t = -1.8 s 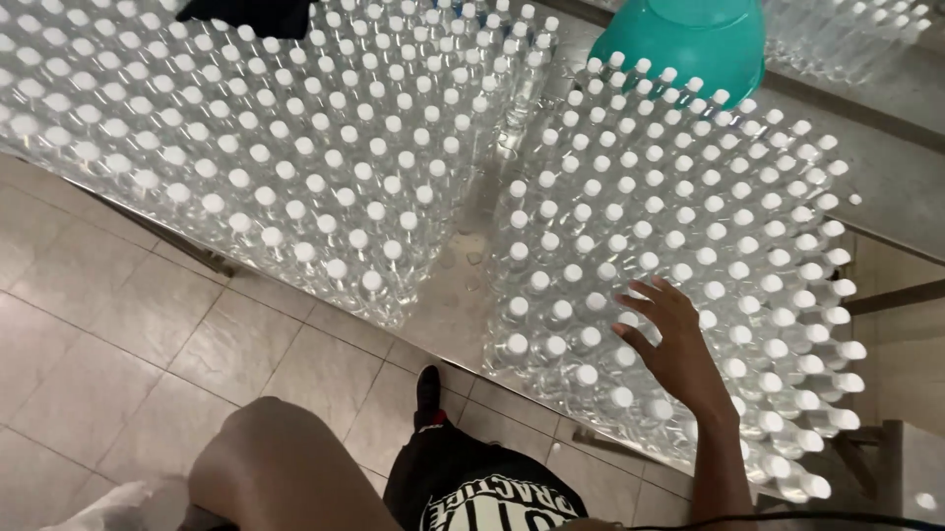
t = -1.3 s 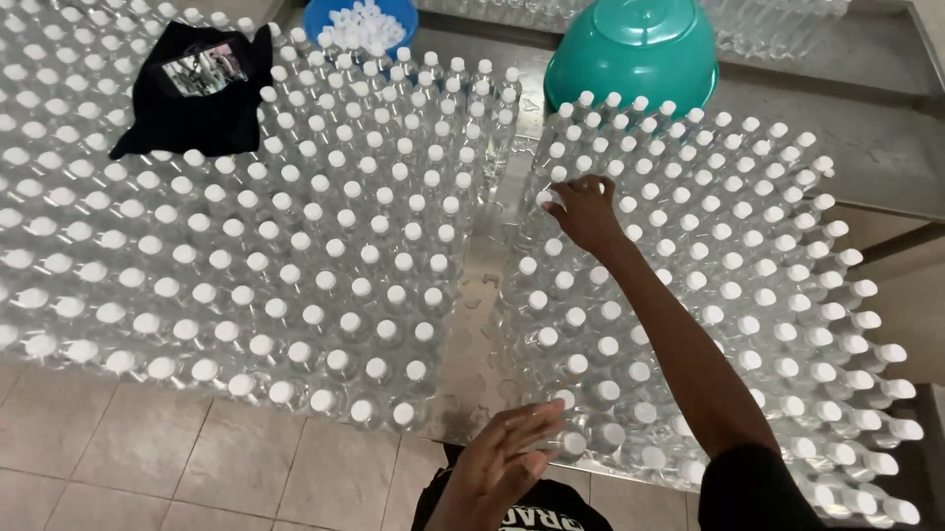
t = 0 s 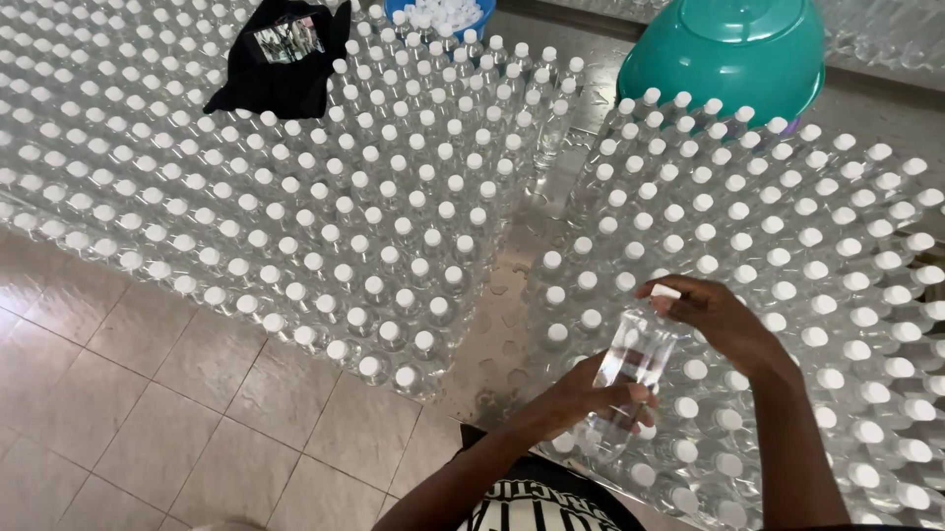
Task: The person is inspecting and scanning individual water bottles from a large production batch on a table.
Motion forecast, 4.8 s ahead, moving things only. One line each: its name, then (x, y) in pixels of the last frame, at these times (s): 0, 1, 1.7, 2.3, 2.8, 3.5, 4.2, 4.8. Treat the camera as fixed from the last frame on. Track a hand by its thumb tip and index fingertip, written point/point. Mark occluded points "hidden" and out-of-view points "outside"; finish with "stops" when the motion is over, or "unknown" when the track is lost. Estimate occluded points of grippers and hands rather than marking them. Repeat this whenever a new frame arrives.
clear water bottle with white cap: (628, 376) (620, 382) (615, 407) (625, 411) (639, 408) (640, 420) (622, 411) (639, 438)
left hand: (638, 392)/(651, 369) (643, 397)/(642, 380) (623, 423)/(639, 410) (630, 411)/(647, 419) (649, 423)/(653, 404) (644, 417)/(676, 433) (626, 413)/(642, 422) (613, 428)/(666, 469)
right hand: (653, 298)/(637, 289) (691, 314)/(661, 301) (682, 344)/(668, 309) (705, 342)/(693, 307) (715, 342)/(694, 313) (740, 355)/(715, 328) (705, 349)/(685, 325) (741, 393)/(726, 366)

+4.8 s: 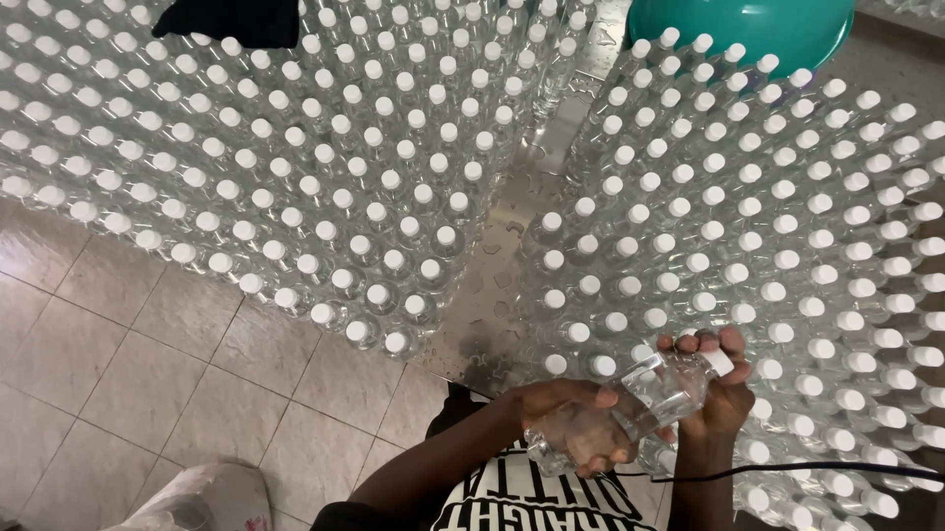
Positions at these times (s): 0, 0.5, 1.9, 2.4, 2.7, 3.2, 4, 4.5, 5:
clear water bottle with white cap: (635, 409) (595, 381) (526, 226) (548, 127) (549, 122) stops
clear water bottle with white cap: (602, 119) (602, 119) (602, 119) hidden hidden hidden (608, 98) (635, 329) (644, 379)
left hand: (611, 401)/(661, 441) (604, 394)/(618, 384) (547, 269)/(491, 199) (496, 313)/(474, 255) (475, 328)/(460, 282) (483, 325)/(475, 279) (498, 330)/(488, 284) (624, 388)/(649, 311) (684, 393)/(678, 377)
right hand: (741, 367)/(729, 339) (678, 323)/(671, 310) (545, 193)/(549, 175) (554, 98)/(571, 105) (558, 88)/(569, 98) (586, 86)/(602, 67) (614, 80)/(626, 65) (663, 265)/(654, 263) (711, 327)/(692, 312)

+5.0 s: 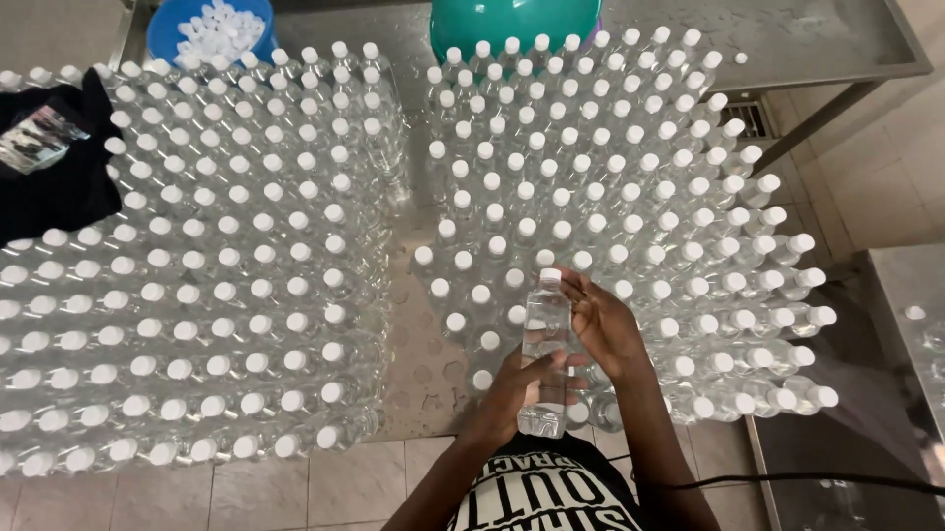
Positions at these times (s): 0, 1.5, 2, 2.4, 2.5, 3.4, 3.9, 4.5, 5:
clear water bottle with white cap: (545, 354) (554, 383) (553, 395) (548, 351) (540, 346) (538, 380) (527, 388) (493, 397) (467, 410)
left hand: (566, 353)/(569, 337) (573, 418)/(576, 361) (544, 404)/(596, 393) (554, 404)/(528, 340) (553, 404)/(521, 333) (553, 424)/(531, 356) (539, 427)/(540, 366) (505, 424)/(519, 379) (468, 422)/(524, 413)
right hand: (582, 279)/(567, 273) (606, 299)/(587, 268) (620, 310)/(600, 282) (574, 297)/(572, 280) (569, 299)/(571, 277) (584, 307)/(565, 282) (588, 314)/(569, 288) (560, 314)/(544, 298) (569, 337)/(545, 310)

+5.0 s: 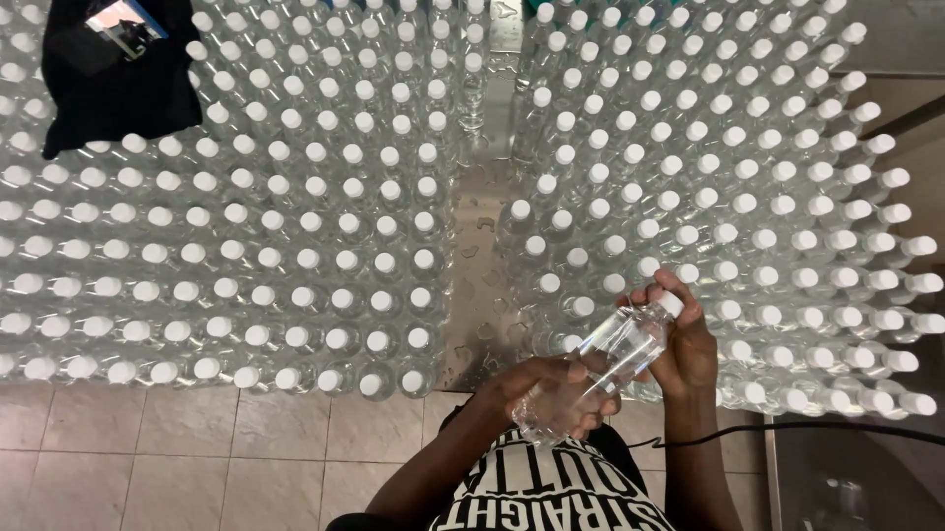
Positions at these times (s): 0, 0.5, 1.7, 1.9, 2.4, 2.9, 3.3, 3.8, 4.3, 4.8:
clear water bottle with white cap: (601, 369) (631, 373) (667, 313) (588, 232) (471, 135) (458, 105) stops
black smartphone: (118, 30) (118, 30) (118, 30) (118, 30) (118, 30) (118, 30) (119, 30) (128, 25) outside (309, 15)
black cloth with logo: (121, 68) (121, 68) (121, 68) (121, 68) (121, 68) (121, 68) (121, 68) (121, 68) (121, 68) (123, 45)
left hand: (582, 381)/(636, 379) (635, 390)/(651, 377) (662, 357)/(602, 282) (594, 349)/(514, 268) (179, 298)/(152, 262) (5, 80)/(10, 75) (42, 11)/(70, 22) (64, 27)/(80, 24) outside (97, 7)/(69, 2)
right hand: (695, 309)/(664, 277) (683, 301)/(675, 284) (683, 258)/(653, 240) (618, 183)/(611, 146) (477, 112)/(488, 106) (449, 77)/(457, 44) outside outside outside outside

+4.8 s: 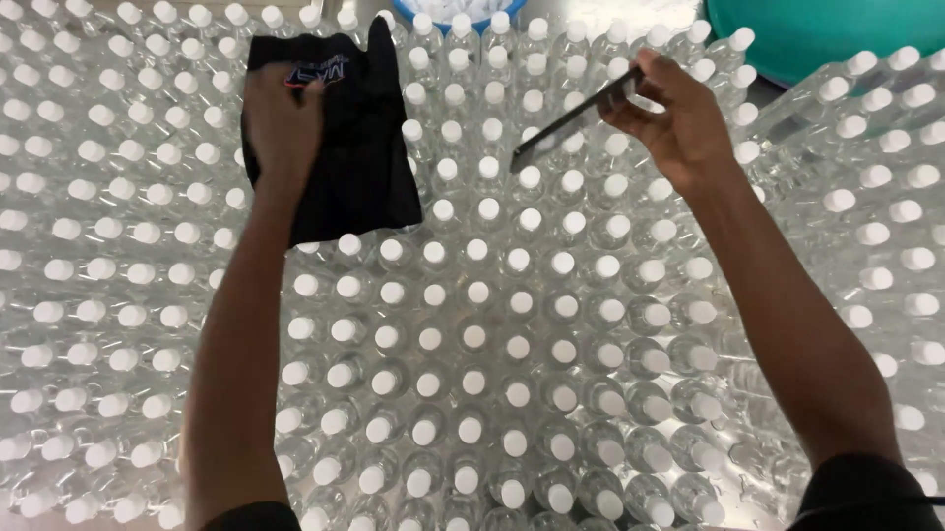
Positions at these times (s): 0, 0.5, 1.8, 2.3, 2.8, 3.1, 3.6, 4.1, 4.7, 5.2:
black smartphone: (579, 114) (826, 203) outside (878, 144) (685, 35) (647, 78) (630, 91) (631, 85) (625, 87) (625, 90)
black cloth with logo: (334, 133) (321, 144) (650, 123) (639, 121) (650, 128) stops
left hand: (314, 94)/(283, 87) (243, 113)/(233, 115) (559, 85)/(554, 60) (658, 122)/(654, 92) (630, 91)/(620, 56) (636, 98)/(590, 82) (623, 103)/(575, 92) (639, 91)/(572, 80) (620, 90)/(559, 91) (610, 105)/(552, 95)
right hand: (642, 64)/(639, 74) outside outside outside outside (691, 18)/(684, 30) (668, 37)/(670, 53) (654, 25)/(662, 54) (657, 34)/(658, 55) (773, 75)/(763, 76)

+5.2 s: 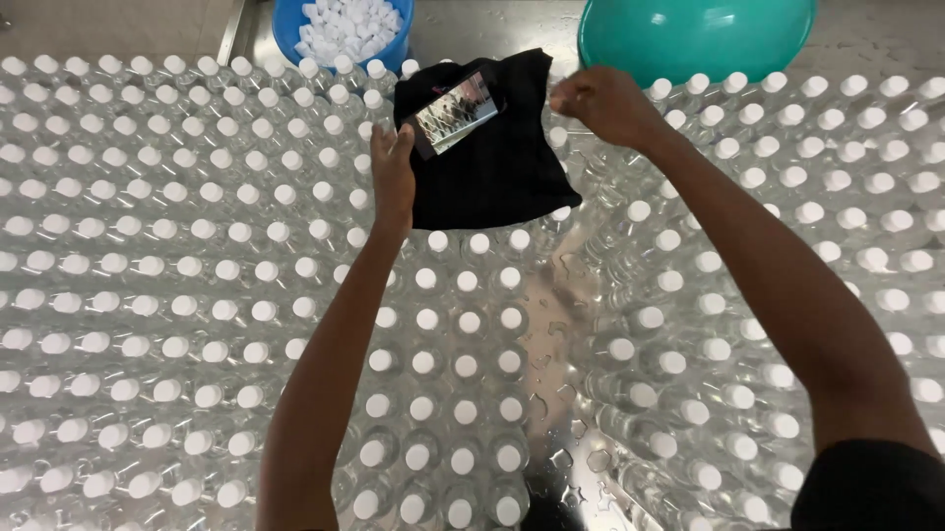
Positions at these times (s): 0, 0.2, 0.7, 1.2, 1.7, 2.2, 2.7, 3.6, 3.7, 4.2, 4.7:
left hand: (406, 128)/(374, 121) (417, 190)/(374, 168) outside outside outside/(628, 513) outside outside outside outside outside outside
right hand: (550, 100)/(553, 101) (668, 198)/(655, 180) outside outside outside outside outside outside outside outside outside

